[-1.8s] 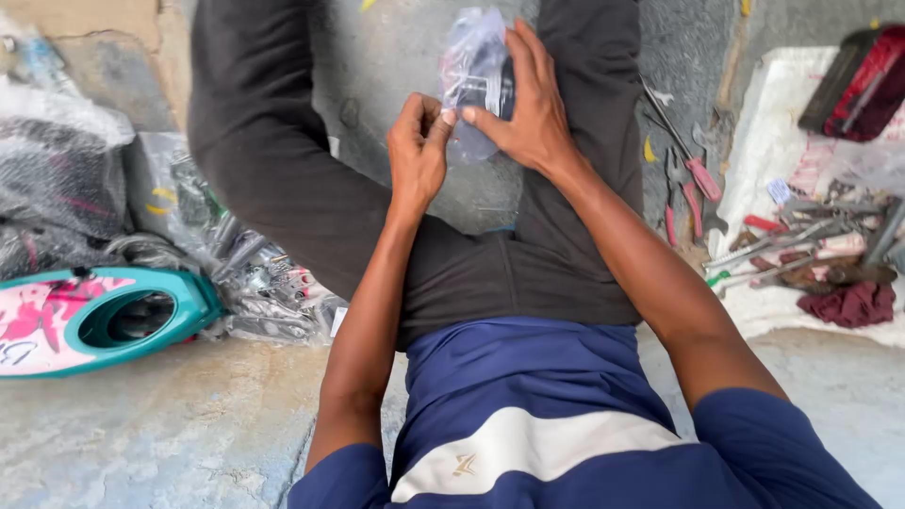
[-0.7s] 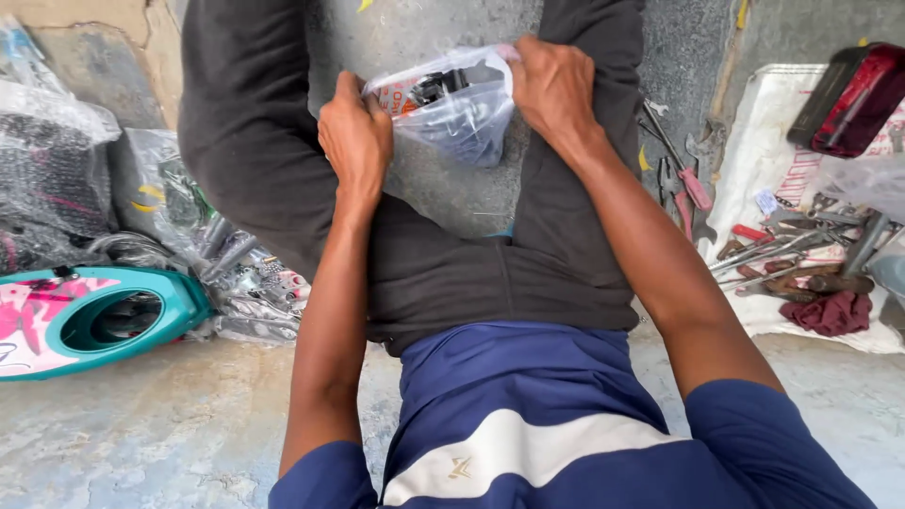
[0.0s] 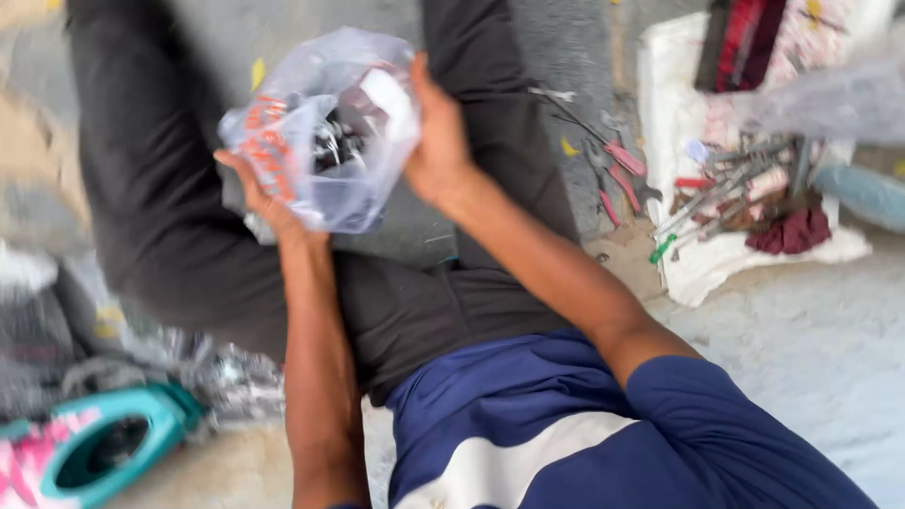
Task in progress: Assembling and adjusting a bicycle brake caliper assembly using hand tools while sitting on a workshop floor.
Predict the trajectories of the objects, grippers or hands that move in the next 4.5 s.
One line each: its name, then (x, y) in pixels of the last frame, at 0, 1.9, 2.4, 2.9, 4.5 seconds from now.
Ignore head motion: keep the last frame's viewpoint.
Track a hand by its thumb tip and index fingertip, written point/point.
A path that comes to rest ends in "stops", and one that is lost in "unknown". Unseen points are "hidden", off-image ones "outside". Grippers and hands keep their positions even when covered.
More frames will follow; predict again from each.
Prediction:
clear plastic bag with orange print: (328, 130) hidden (482, 155) (393, 181) hidden
right hand: (414, 62)/(373, 66) (512, 102)/(525, 83) (475, 197)/(487, 103) (536, 146)/(526, 136) (735, 106)/(737, 118)

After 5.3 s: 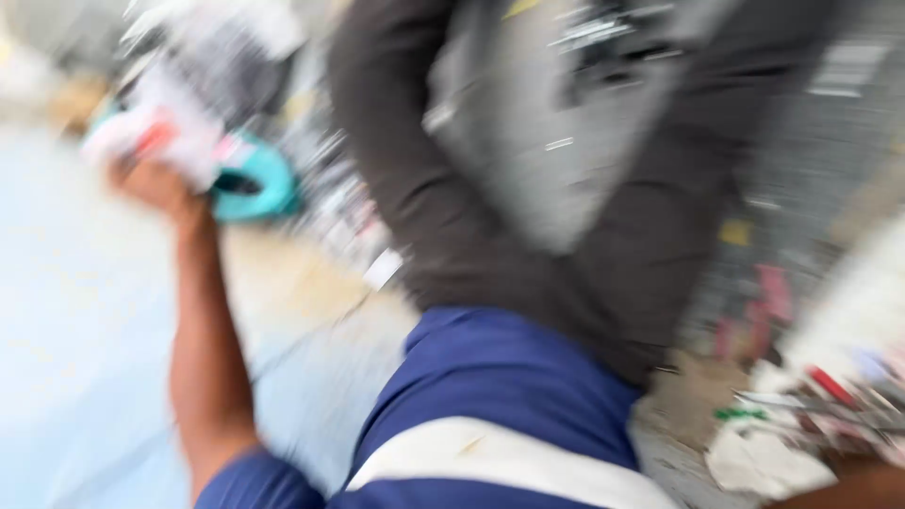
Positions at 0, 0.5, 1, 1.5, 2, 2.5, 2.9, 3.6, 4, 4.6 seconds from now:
clear plastic bag with orange print: (158, 134) (163, 451) (219, 408) stops
black and silver brake caliper: hidden hidden hidden (446, 143) (435, 264) (422, 270) (416, 285) (412, 338) (440, 370) (431, 397)
small silver open-end wrench: hidden hidden (604, 194) (547, 230) (479, 272) (517, 285) (500, 298) (539, 281) (506, 304) (487, 318)
short piece of brake cable: hidden hidden hidden hidden (442, 214) (450, 243) (454, 261) (438, 293) (457, 319) (447, 341)
left hand: (152, 147)/(148, 132) (197, 433)/(175, 423) (309, 174)/(308, 161) (404, 225)/(393, 209) (444, 329)/(430, 224) (388, 287)/(435, 240) (386, 308)/(433, 250) (399, 419)/(435, 300) (445, 441)/(433, 331) (438, 462)/(424, 352)
right hand: (693, 199)/(696, 204) (625, 208)/(626, 211) (585, 186)/(584, 186) (445, 159)/(453, 163) (475, 280)/(476, 269) (512, 291)/(504, 279) (497, 295)/(487, 296) (540, 292)/(534, 273) (517, 302)/(476, 296) (489, 321)/(474, 303)

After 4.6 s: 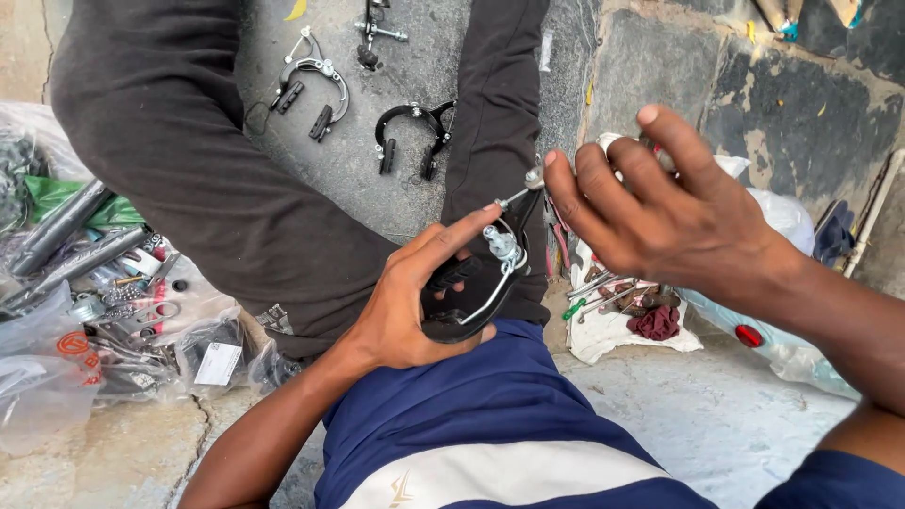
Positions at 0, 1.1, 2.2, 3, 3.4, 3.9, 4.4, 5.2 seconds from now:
black and silver brake caliper: (488, 262) (480, 288) (483, 273) (488, 278) (477, 274) (468, 242) (460, 212) (433, 237)
small silver open-end wrench: (587, 160) (547, 203) (556, 201) (542, 208) (568, 179) (556, 193) (556, 163) (543, 116)
short piece of brake cable: (515, 197) (511, 244) (492, 218) (499, 221) (503, 220) (491, 192) (481, 163) (461, 101)
left hand: (485, 334)/(492, 208) (455, 339)/(491, 248) (460, 327)/(483, 226) (447, 331)/(493, 230) (464, 323)/(484, 218) (470, 320)/(486, 199) (474, 294)/(481, 177) (447, 297)/(432, 206)
right hand: (585, 164)/(574, 144) (544, 217)/(533, 218) (535, 216)/(531, 206) (514, 233)/(515, 202) (538, 205)/(530, 168) (531, 197)/(520, 184) (510, 196)/(511, 157) (525, 105)/(511, 129)

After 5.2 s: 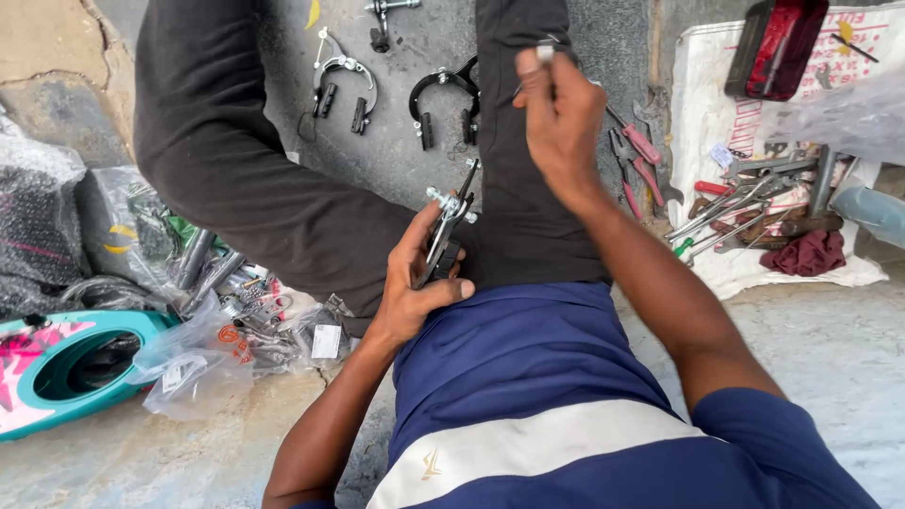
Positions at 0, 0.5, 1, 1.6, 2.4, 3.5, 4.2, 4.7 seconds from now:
black and silver brake caliper: (447, 229) (477, 240) (487, 241) (492, 237) (498, 233) (449, 221) (460, 222) (470, 236)
small silver open-end wrench: (549, 68) (528, 131) (541, 137) (522, 137) (530, 128) (526, 178) (498, 194) (525, 213)
short piece of brake cable: (476, 69) (457, 32) stops
left hand: (465, 288)/(447, 195) (476, 290)/(457, 188) (477, 291)/(476, 193) (467, 285)/(480, 188) (472, 285)/(485, 185) (463, 277)/(465, 195) (477, 288)/(478, 203) (473, 296)/(487, 212)
right hand: (521, 63)/(517, 91) (498, 167)/(490, 143) (493, 172)/(499, 156) (491, 161)/(510, 150) (482, 161)/(502, 138) (554, 186)/(521, 164) (522, 182)/(534, 177) (529, 210)/(525, 200)

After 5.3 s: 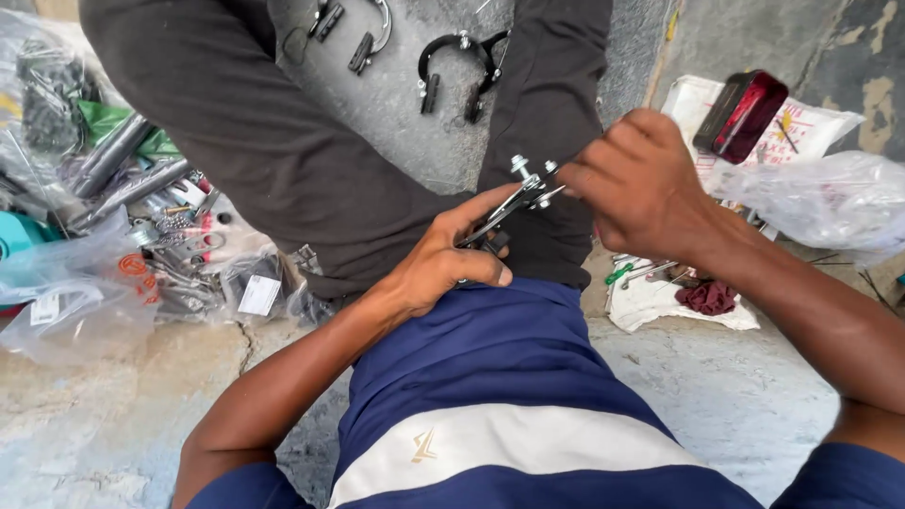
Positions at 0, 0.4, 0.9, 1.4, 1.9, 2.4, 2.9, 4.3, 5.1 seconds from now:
black and silver brake caliper: (506, 212) (504, 196) (498, 194) (518, 214) (502, 160) (460, 166) (540, 263) (464, 165) (475, 243)
small silver open-end wrench: (563, 189) (580, 199) (555, 182) (562, 205) (559, 188) (555, 169) (550, 146) (490, 190) (502, 257)
left hand: (497, 280)/(523, 192) (505, 270)/(513, 165) (504, 266)/(518, 163) (508, 290)/(524, 173) (535, 250)/(495, 93) (511, 251)/(451, 103) (512, 261)/(503, 192) (505, 200)/(492, 154) (522, 299)/(506, 235)
right hand: (585, 194)/(562, 177) (554, 182)/(577, 161) (548, 185)/(554, 177) (550, 211)/(558, 201) (653, 264)/(663, 264) (740, 345)/(718, 333) (554, 158)/(513, 170) (498, 216)/(483, 218) (514, 253)/(514, 244)

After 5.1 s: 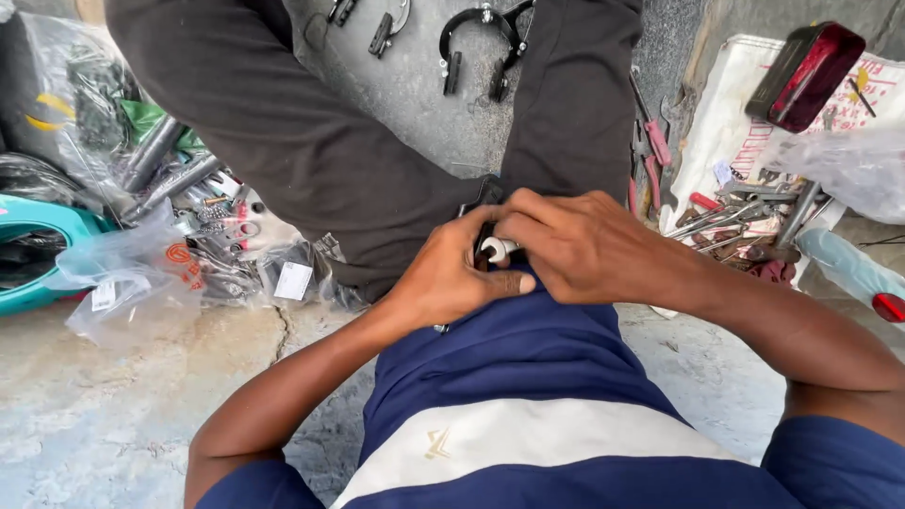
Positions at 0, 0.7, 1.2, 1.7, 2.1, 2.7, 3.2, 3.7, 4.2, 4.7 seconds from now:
small silver open-end wrench: (509, 247) (533, 203) (543, 220) (552, 210) (536, 215) (558, 180) (544, 195) (539, 175) (543, 199) hidden
left hand: (531, 291)/(517, 225) (463, 182)/(517, 206) (478, 186)/(517, 198) (463, 166)/(522, 194) (457, 173)/(519, 191) (466, 181)/(525, 197) (462, 179)/(522, 192) (455, 179)/(514, 193) (465, 181)/(521, 196) (467, 180)/(508, 227)
right hand: (522, 243)/(522, 234) (524, 222)/(526, 200) (529, 224)/(527, 207) (524, 227)/(526, 204) (518, 221)/(517, 206) (570, 200)/(534, 190) (582, 187)/(549, 176) (554, 186)/(545, 178) (570, 189)/(544, 178) (537, 207)/(541, 194)

